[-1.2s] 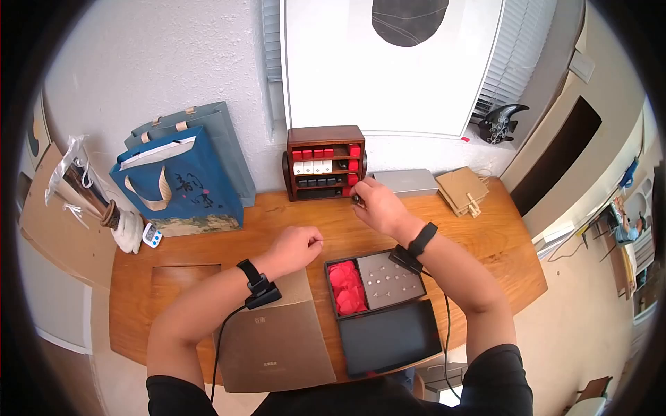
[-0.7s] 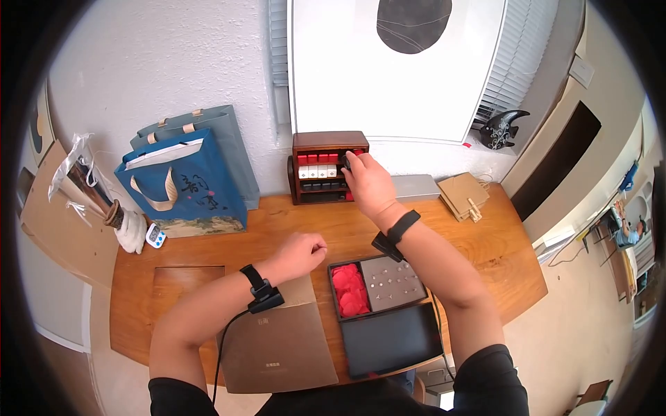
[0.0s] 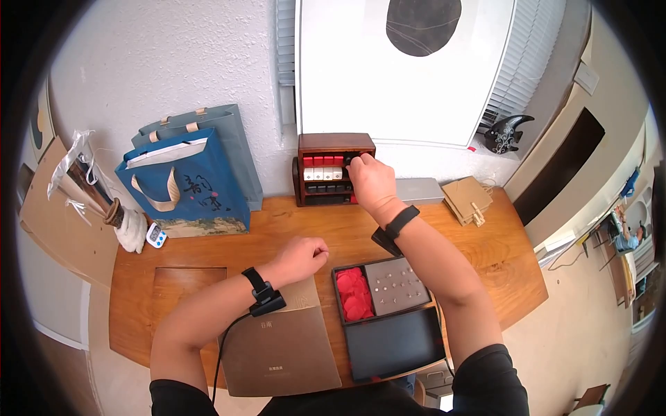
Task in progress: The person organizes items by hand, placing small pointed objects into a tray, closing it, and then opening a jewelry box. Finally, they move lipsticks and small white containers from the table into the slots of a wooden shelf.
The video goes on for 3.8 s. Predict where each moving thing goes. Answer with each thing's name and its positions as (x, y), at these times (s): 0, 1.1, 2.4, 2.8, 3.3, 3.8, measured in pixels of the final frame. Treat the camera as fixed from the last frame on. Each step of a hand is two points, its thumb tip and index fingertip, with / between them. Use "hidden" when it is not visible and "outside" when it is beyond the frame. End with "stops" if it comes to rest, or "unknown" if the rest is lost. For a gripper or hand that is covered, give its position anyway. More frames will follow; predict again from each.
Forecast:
left hand: (325, 255)/(323, 253) (330, 256)/(326, 254) (330, 260)/(326, 257) (324, 261)/(319, 260) (300, 294)/(303, 274) (244, 334)/(234, 306)
right hand: (350, 169)/(356, 170) (356, 208)/(375, 205) (350, 201)/(371, 203) (368, 222)/(381, 227) (403, 309)/(407, 286) (405, 358)/(413, 317)

